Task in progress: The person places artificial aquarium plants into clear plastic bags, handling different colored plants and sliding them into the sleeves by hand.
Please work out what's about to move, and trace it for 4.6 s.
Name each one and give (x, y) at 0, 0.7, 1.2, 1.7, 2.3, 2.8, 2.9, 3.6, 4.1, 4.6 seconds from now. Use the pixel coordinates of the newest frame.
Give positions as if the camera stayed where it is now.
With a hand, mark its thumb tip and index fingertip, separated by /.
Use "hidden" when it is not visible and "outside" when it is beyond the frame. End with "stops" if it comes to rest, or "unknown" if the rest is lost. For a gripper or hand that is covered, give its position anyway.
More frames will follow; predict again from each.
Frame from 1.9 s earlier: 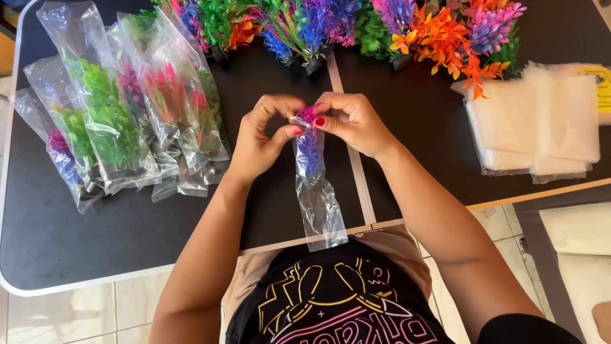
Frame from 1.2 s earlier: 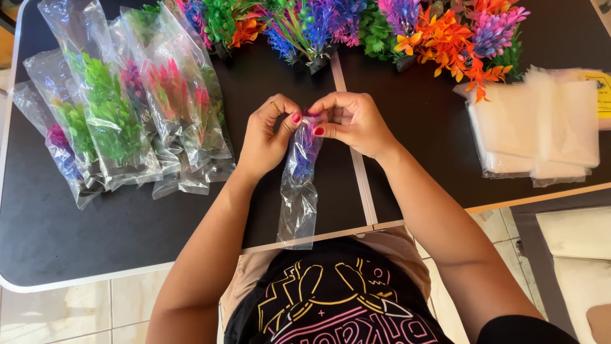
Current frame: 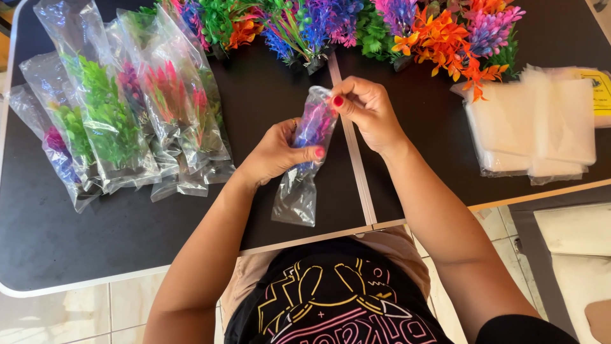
blue and magenta plastic plant: (310, 140) (325, 129) (320, 149) (319, 140) (308, 135) (339, 126) (337, 129) (316, 153) (315, 158) (315, 163)
clear plastic bag: (305, 158) (321, 143) (318, 157) (315, 151) (305, 148) (333, 136) (333, 136) (313, 163) stops
left hand: (327, 154)/(318, 139) (323, 171)/(334, 148) (337, 147)/(334, 144) (330, 148)/(327, 136) (318, 139)/(318, 123) (325, 165)/(327, 157) (325, 167)/(324, 161) (338, 151)/(332, 146) (337, 144)/(333, 151) (338, 152)/(337, 148)
right hand: (331, 95)/(330, 100) (352, 83)/(353, 81) (340, 91)/(341, 89) (353, 80)/(356, 78) (325, 113)/(305, 100) (358, 73)/(361, 86) (359, 76)/(360, 81) (332, 95)/(337, 91) (333, 92)/(338, 93) (334, 90)/(341, 90)

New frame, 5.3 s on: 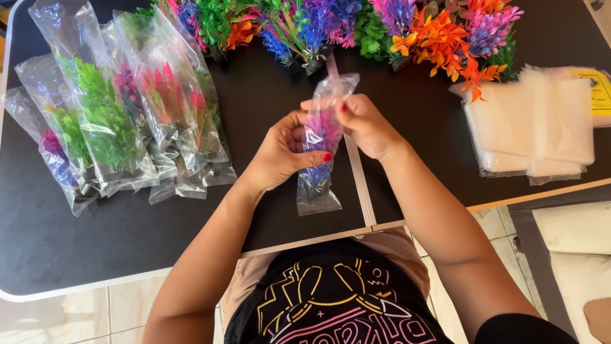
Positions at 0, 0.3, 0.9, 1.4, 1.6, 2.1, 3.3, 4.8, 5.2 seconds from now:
blue and magenta plastic plant: (318, 146) (320, 146) (337, 148) (336, 143) (335, 145) (338, 148) (323, 158) (348, 124) (339, 125)
clear plastic bag: (319, 145) (318, 151) (336, 146) (340, 134) (340, 131) (347, 129) (335, 137) (364, 97) (359, 101)
left hand: (333, 157)/(324, 127) (331, 158)/(316, 132) (341, 168)/(340, 163) (341, 193)/(340, 166) (342, 187)/(343, 166) (335, 190)/(338, 175) (329, 161)/(337, 154) (327, 179)/(330, 167) (329, 167)/(331, 156)
right hand: (332, 94)/(319, 102) (316, 94)/(319, 101) (334, 87)/(346, 101) (356, 69)/(344, 93) (359, 70)/(347, 82) (369, 68)/(361, 70) (378, 65)/(371, 68) (396, 60)/(391, 73) (402, 55)/(395, 47)

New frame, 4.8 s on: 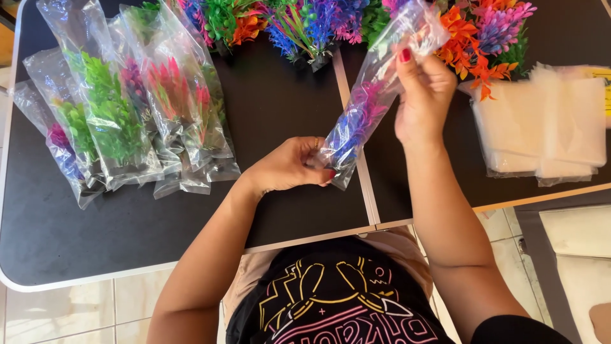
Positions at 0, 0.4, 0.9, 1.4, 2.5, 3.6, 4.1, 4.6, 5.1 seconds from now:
blue and magenta plastic plant: (353, 122) (344, 123) (321, 121) (323, 130) (322, 127) (328, 138) (329, 149) (317, 106) (322, 82)
clear plastic bag: (370, 96) (365, 100) (348, 98) (342, 113) (347, 113) (340, 115) (347, 122) (324, 70) (328, 53)
left hand: (332, 177)/(334, 166) (334, 165)/(336, 155) (307, 157)/(296, 145) (308, 156)/(297, 152) (300, 156)/(299, 153) (328, 161)/(317, 154) (321, 174)/(323, 158) (323, 144)/(310, 128) (321, 136)/(312, 128)
right hand: (403, 58)/(398, 71) (410, 53)/(403, 44) (436, 40)/(436, 46) (392, 60)/(384, 66) (423, 43)/(415, 60) (360, 68)/(346, 71) (433, 37)/(398, 24) (312, 106)/(316, 94) (314, 113)/(319, 93)

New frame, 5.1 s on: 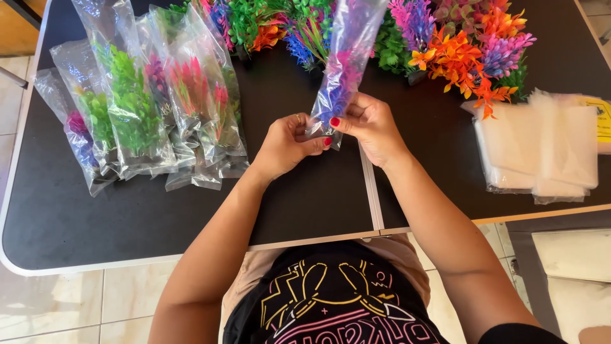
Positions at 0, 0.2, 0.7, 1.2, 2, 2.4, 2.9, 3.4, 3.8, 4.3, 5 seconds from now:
blue and magenta plastic plant: (335, 91) (334, 94) (307, 118) (280, 80) (158, 80) (169, 87) stops
clear plastic bag: (344, 65) (341, 65) (296, 83) (276, 63) (157, 62) (171, 74) stops
clear plastic bag: hidden hidden hidden hidden hidden hidden hidden hidden (564, 149) (562, 148) (457, 141)
left hand: (332, 142)/(323, 134) (330, 131)/(321, 116) (300, 101)/(301, 98) (270, 94)/(286, 100) (299, 110)/(304, 107) (299, 112)/(301, 108) (298, 112)/(301, 106) (300, 111)/(302, 108) (300, 114)/(305, 110) stops
right hand: (327, 120)/(332, 101) (325, 127)/(329, 106) (308, 162)/(310, 143) (285, 132)/(289, 115) (160, 106)/(147, 58) (158, 130)/(163, 86) (222, 149)/(208, 127) (532, 146)/(535, 131) (571, 189)/(563, 171) (586, 177)/(575, 168) unknown

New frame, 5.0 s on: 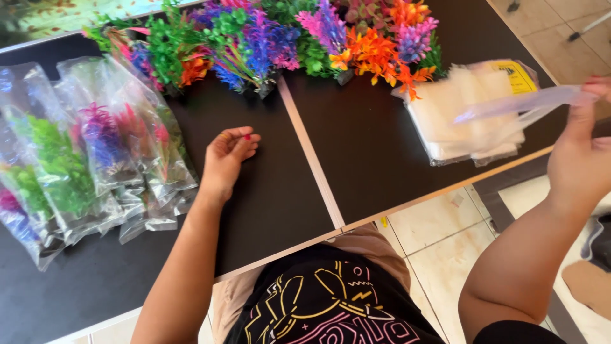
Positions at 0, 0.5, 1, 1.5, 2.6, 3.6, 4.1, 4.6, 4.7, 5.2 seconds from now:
clear plastic bag: (392, 129) (300, 144) (275, 135) (282, 152) (286, 172) (265, 167) (264, 146) (254, 138) (253, 132) (244, 119)
left hand: (248, 138)/(249, 131) (276, 175)/(258, 118) (240, 130)/(238, 129) (219, 123)/(227, 129) (252, 136)/(252, 143) (250, 139)/(250, 141) (259, 141)/(250, 135) (260, 145)/(248, 151) stops

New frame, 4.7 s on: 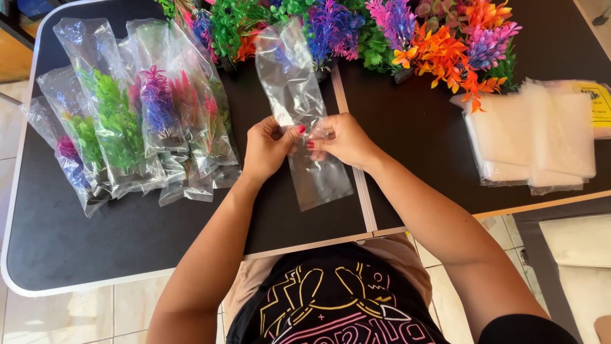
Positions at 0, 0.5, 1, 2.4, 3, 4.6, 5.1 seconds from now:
clear plastic bag: (301, 117) (294, 101) (292, 94) (303, 180) (295, 189) (306, 179) (306, 190)
orange leafy plastic plant: (442, 56) (442, 56) (442, 56) (442, 56) (442, 56) (475, 38) (460, 66)
left hand: (305, 129)/(293, 132) (303, 132)/(291, 135) (311, 145)/(303, 139) (297, 121)/(295, 122) (301, 124)/(296, 122) (294, 120)/(290, 124) (304, 130)/(303, 126)
right hand: (304, 146)/(307, 140) (301, 154)/(304, 128) (307, 140)/(311, 137) (306, 136)/(311, 128) (309, 125)/(306, 115) (535, 9)/(537, 4) (450, 32)/(438, 31)

